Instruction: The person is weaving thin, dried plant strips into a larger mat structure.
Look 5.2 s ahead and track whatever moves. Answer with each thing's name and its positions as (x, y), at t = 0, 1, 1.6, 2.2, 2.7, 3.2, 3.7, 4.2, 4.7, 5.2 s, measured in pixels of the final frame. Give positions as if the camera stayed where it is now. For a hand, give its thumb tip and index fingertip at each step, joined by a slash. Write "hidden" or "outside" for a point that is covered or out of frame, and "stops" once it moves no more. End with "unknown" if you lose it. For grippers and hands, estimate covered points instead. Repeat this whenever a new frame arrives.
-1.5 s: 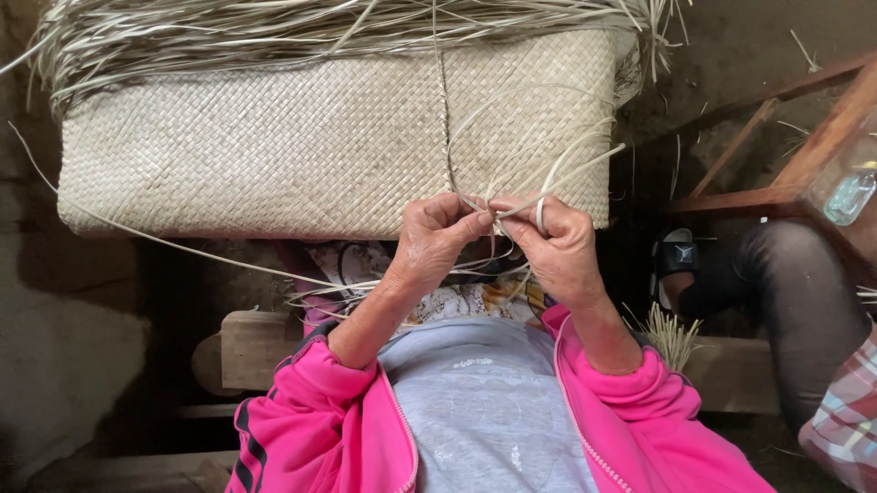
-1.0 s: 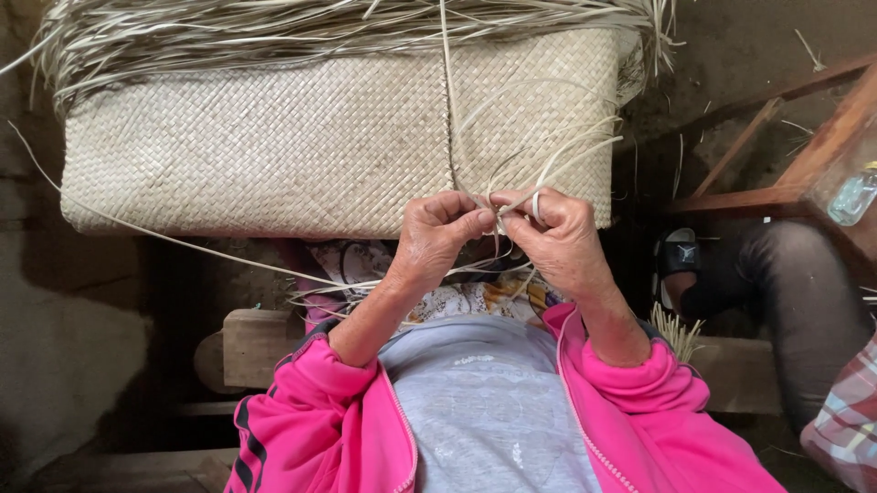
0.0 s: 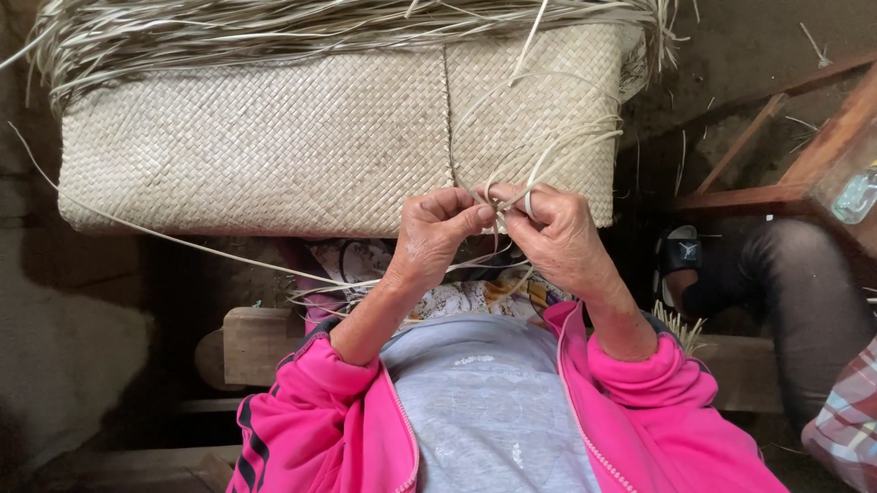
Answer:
right hand: (508, 213)/(485, 187) (507, 209)/(484, 192) (510, 213)/(486, 190) (526, 210)/(511, 181) (507, 221)/(505, 213) (505, 215)/(511, 222) (529, 215)/(524, 209) (505, 211)/(510, 205) (501, 215)/(505, 208) (493, 217)/(498, 209)

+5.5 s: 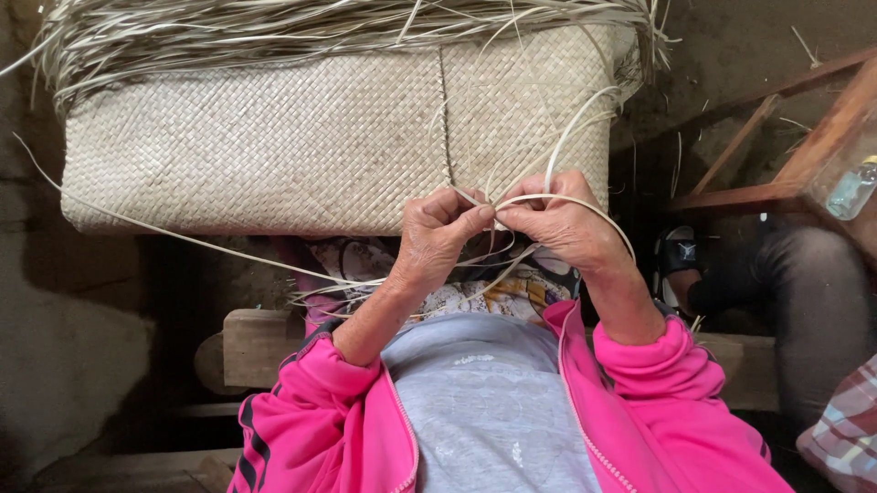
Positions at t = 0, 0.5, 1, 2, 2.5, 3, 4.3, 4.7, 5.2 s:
left hand: (498, 208)/(492, 206) (486, 206)/(479, 210) (479, 205)/(473, 206) (476, 199)/(469, 202) (481, 200)/(474, 202) (491, 206)/(486, 208) (491, 204)/(487, 205) (496, 204)/(491, 205) (496, 208)/(491, 211)
right hand: (492, 216)/(491, 209) (485, 230)/(489, 172) (508, 200)/(522, 165) (545, 191)/(528, 192) (536, 202)/(534, 192) (515, 195)/(517, 188) (505, 214)/(511, 197) (501, 219)/(505, 201) (501, 218)/(513, 191)

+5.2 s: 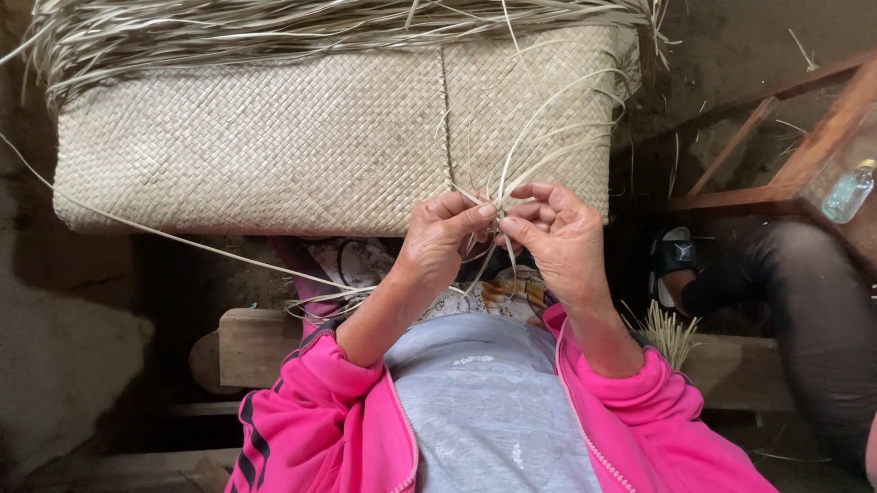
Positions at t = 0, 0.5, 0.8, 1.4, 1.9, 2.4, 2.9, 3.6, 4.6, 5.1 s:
right hand: (502, 219)/(514, 192) (500, 222)/(512, 195) (500, 222)/(512, 195) (499, 222)/(507, 202) (505, 212)/(508, 199) (496, 221)/(502, 205) (498, 216)/(503, 201) (492, 229)/(497, 186) (508, 223)/(505, 192) (518, 212)/(528, 184)

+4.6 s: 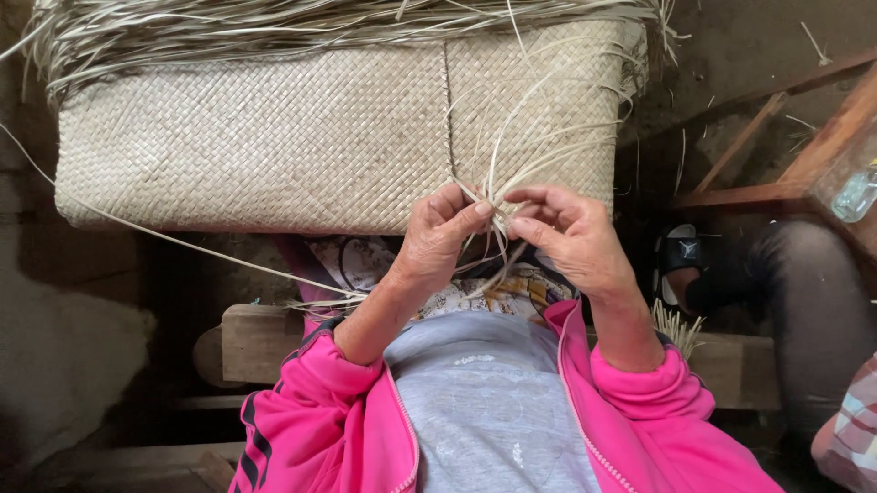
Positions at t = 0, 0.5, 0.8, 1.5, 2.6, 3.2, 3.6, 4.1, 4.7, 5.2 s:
right hand: (512, 223)/(509, 193) (522, 213)/(533, 184) (507, 232)/(518, 192) (518, 241)/(521, 215) (513, 210)/(518, 212) (527, 205)/(519, 182) (534, 187)/(523, 184) (515, 199)/(508, 174) (508, 194)/(533, 145) (504, 182)/(513, 173)

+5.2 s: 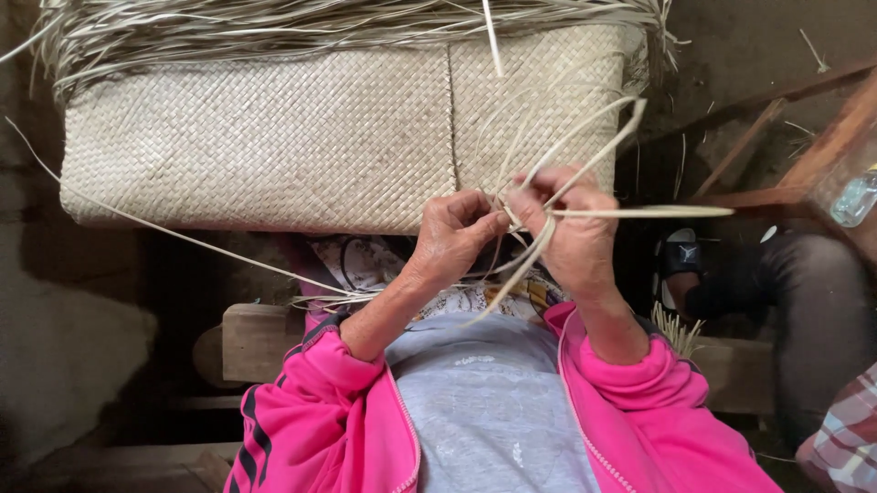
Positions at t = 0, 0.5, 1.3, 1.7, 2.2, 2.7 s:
small woven piece of dried plant strips: (508, 214) (505, 219) (493, 203) (493, 203) (518, 214) (512, 214)
left hand: (510, 217)/(499, 224) (511, 220)/(503, 228) (499, 200)/(495, 196) (501, 196)/(495, 196) (512, 210)/(507, 206) (502, 233)/(519, 172)
right hand: (508, 183)/(516, 174) (493, 185)/(486, 188) (484, 227)/(484, 227) (484, 213)/(479, 220) (591, 169)/(585, 210) (618, 157)/(588, 226)

